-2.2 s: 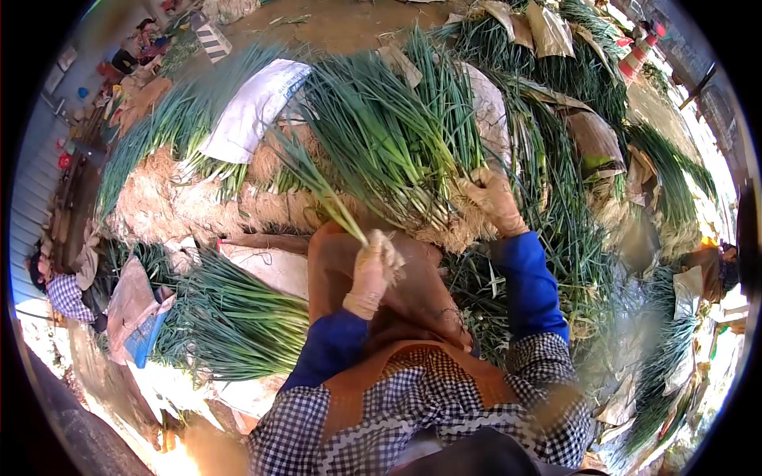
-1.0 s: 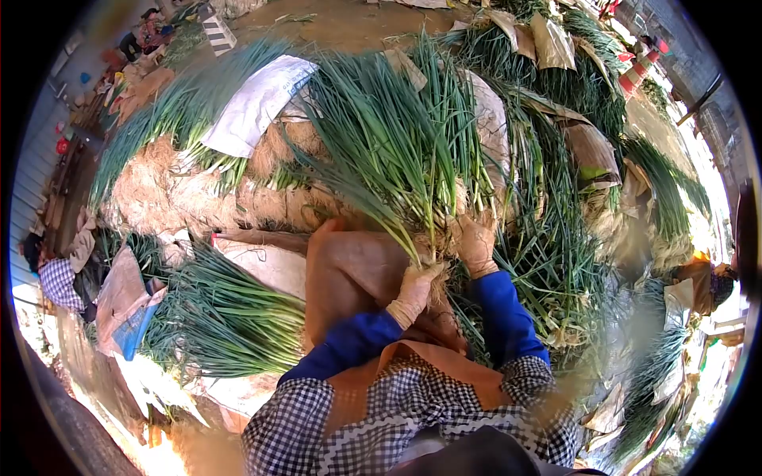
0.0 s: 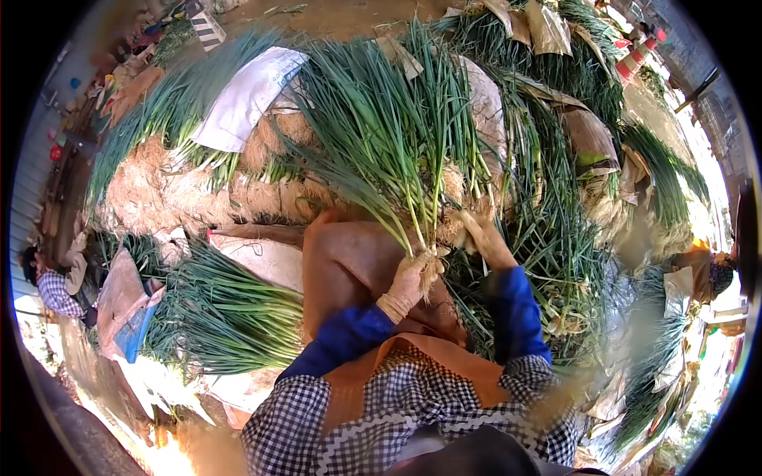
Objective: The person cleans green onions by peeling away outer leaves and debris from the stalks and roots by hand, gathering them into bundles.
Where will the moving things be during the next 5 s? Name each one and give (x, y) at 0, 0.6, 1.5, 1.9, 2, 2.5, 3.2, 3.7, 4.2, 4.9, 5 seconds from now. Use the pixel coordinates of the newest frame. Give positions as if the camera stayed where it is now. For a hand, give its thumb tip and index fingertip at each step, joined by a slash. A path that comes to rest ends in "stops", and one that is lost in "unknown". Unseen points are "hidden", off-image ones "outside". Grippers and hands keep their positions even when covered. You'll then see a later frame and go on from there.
bunch of green onions: (396, 209) (398, 219) (388, 213) (382, 213) (391, 220) (339, 186) (348, 205) (383, 213) (385, 209) (379, 215) (380, 214)
left hand: (428, 254)/(437, 251) (428, 261)/(433, 264) (417, 253)/(423, 255) (417, 256)/(427, 259) (424, 265)/(433, 270) (371, 230)/(378, 233) (401, 238)/(404, 230) (431, 248)/(437, 247) (423, 250)/(431, 256) (426, 255)/(432, 253) (424, 256)/(430, 257)
right hand: (467, 217)/(459, 228) (454, 215)/(446, 224) (513, 267)/(521, 267) (410, 205)/(415, 211) (433, 213)/(440, 218) (570, 274)/(570, 276) (441, 176)/(441, 171) (526, 249)/(517, 260) (423, 204)/(421, 188) (419, 199)/(420, 197) (419, 193)/(416, 192)

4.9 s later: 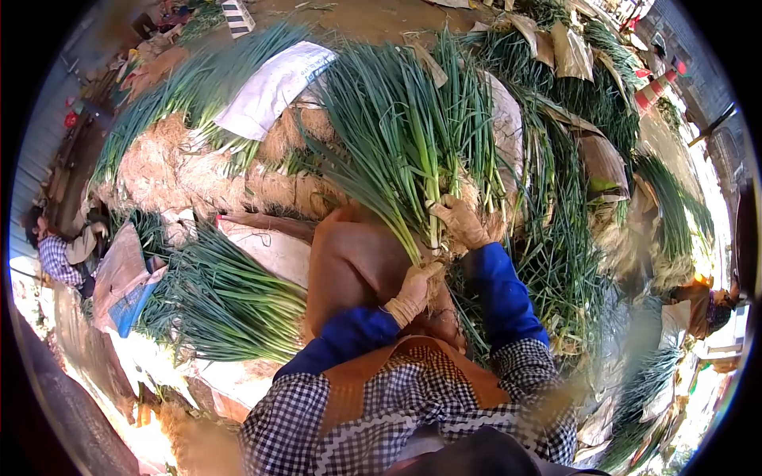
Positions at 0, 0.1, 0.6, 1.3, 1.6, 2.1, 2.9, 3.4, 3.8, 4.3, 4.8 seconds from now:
bunch of green onions: (395, 218) (397, 218) (400, 213) (384, 212) (390, 221) (383, 219) (392, 221) (398, 218) (380, 208) (390, 220) (410, 219)
left hand: (437, 262)/(443, 261) (435, 263)/(440, 265) (424, 251)/(438, 260) (404, 253)/(415, 259) (423, 262)/(431, 267) (422, 255)/(429, 259) (424, 263)/(433, 263) (429, 262)/(439, 258) (400, 263)/(421, 256) (422, 274)/(431, 260) (434, 267)/(439, 264)
right hand: (436, 206)/(437, 205) (437, 201)/(433, 200) (466, 238)/(462, 234) (513, 288)/(509, 296) (453, 226)/(458, 211) (467, 287)/(464, 290) (448, 283)/(446, 288) (501, 273)/(503, 262) (482, 285)/(480, 288) (496, 292)/(484, 294) (467, 261)/(456, 256)

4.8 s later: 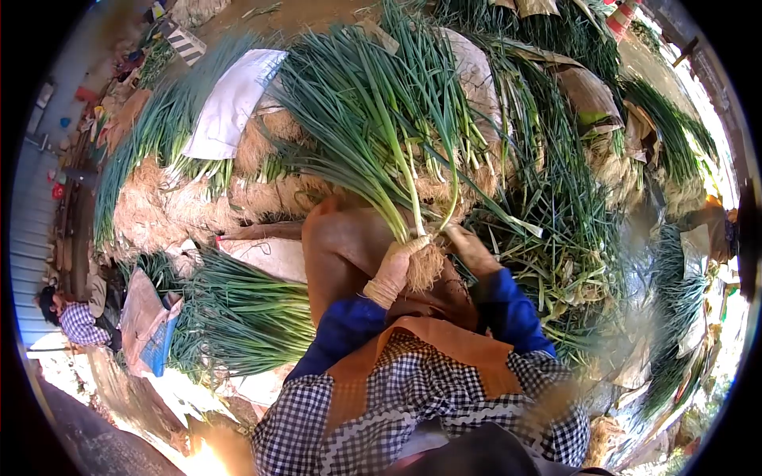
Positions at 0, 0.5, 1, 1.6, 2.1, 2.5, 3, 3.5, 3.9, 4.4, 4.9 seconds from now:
bunch of green onions: (386, 198) (352, 202) (250, 188) (356, 205) (348, 209) (356, 207) (349, 205) (324, 198) (356, 210) (352, 205) (306, 198)
long green onion leaf: (491, 202) (491, 202) (491, 202) (491, 202) (491, 202) (491, 202) (491, 202) (491, 202) (491, 202) (448, 190) (464, 197)
green onion with roots: hidden hidden (428, 139) (396, 182) (386, 182) hidden hidden hidden hidden hidden hidden
left hand: (422, 240)/(426, 236) (398, 253)/(399, 239) (307, 243)/(305, 205) (422, 246)/(421, 242) (411, 251)/(418, 245) (405, 244)/(416, 247) (404, 248)/(416, 243) (385, 231)/(394, 223) (426, 253)/(429, 250) (409, 244)/(417, 239) (345, 258)/(352, 254)
right hand: (455, 227)/(445, 223) (413, 226)/(411, 219) (444, 176)/(431, 171) (515, 227)/(516, 226) (401, 209)/(395, 213) (384, 199)/(370, 202) (538, 245)/(544, 250) (403, 174)/(411, 169) (410, 207)/(407, 207) (484, 229)/(483, 222) (508, 260)/(508, 253)

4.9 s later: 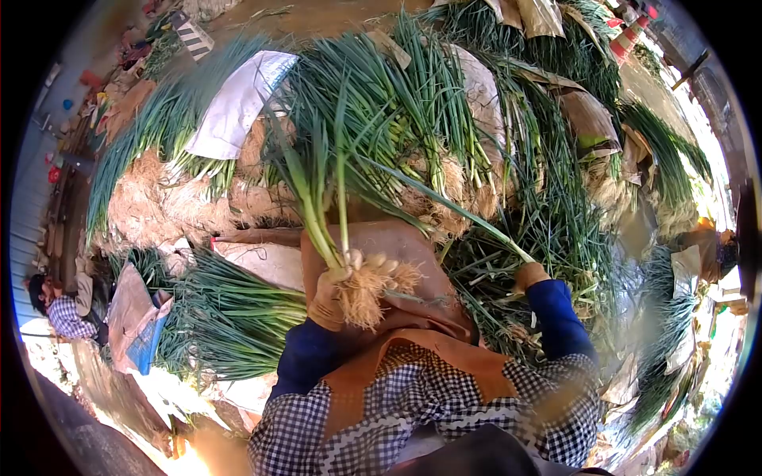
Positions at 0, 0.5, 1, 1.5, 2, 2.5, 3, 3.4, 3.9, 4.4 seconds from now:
bunch of green onions: (318, 207) (323, 196) (367, 207) (368, 209) (368, 212) (376, 210) (369, 212) (372, 214) (368, 217) (358, 211)
green onion with roots: hidden (434, 161) (460, 178) (426, 187) hidden hidden hidden hidden hidden hidden
left hand: (355, 269)/(361, 266) (361, 242)/(374, 235) (426, 250)/(433, 245) (422, 247)/(432, 241) (436, 258)/(438, 250) (431, 253)/(440, 248) (427, 262)/(434, 257) (425, 260)/(432, 257) (423, 261)/(429, 256) (411, 251)/(422, 235)
right hand: (504, 278)/(505, 270) (453, 210)/(461, 206) (460, 221)/(454, 223) (548, 252)/(547, 253) (436, 223)/(443, 226) (543, 253)/(549, 247) (434, 189)/(428, 203) (445, 193)/(437, 205) (444, 183)/(451, 183) (436, 226)/(419, 220)

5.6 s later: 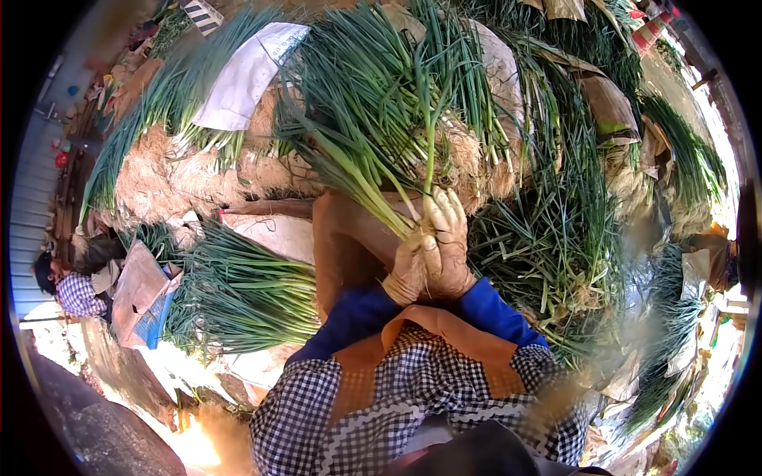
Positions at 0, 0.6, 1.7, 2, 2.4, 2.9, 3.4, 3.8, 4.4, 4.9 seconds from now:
bunch of green onions: (368, 188) (205, 146) (323, 154) (375, 164) (411, 189) stops
green onion with roots: hidden hidden (528, 146) (529, 142) (512, 165) (511, 172) hidden hidden hidden hidden
left hand: (430, 236)/(432, 215) (272, 192)/(263, 162) (393, 201)/(404, 193) (432, 219)/(442, 213) (473, 249)/(482, 240) (469, 242)/(476, 238) (475, 250)/(478, 239) (481, 252)/(482, 243) (473, 242)/(474, 236) (474, 240)/(476, 233)
right hand: (435, 235)/(439, 198) (430, 160)/(434, 122) (541, 155)/(541, 157) (521, 184)/(531, 184) (496, 223)/(482, 219) (488, 225)/(493, 237) (495, 176)/(517, 176) (503, 189)/(511, 197) (475, 252)/(484, 261) (499, 211)/(505, 214)

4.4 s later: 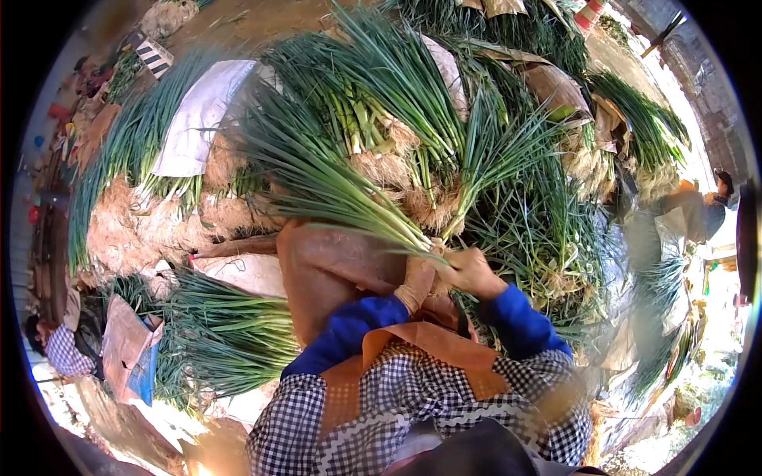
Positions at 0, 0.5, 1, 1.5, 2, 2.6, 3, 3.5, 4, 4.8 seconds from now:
bunch of green onions: (369, 207) (365, 206) (365, 205) (361, 205) (364, 205) (355, 206) (355, 211) (354, 211) (350, 209) (342, 200)
left hand: (438, 251)/(438, 245) (438, 249)/(439, 242) (436, 250)/(440, 246) (434, 249)/(435, 241) (434, 246)/(439, 243) (419, 246)/(426, 241) (416, 249)/(425, 245) (414, 248)/(421, 241) (416, 250)/(422, 242) (402, 247)/(408, 235)
right hand: (440, 261)/(450, 269) (458, 217)/(465, 218) (465, 279)/(473, 288) (455, 196)/(456, 201) (476, 235)/(476, 235) (474, 189)/(466, 199) (426, 201)/(428, 207) (535, 214)/(533, 219) (429, 249)/(432, 244) (457, 184)/(461, 178)

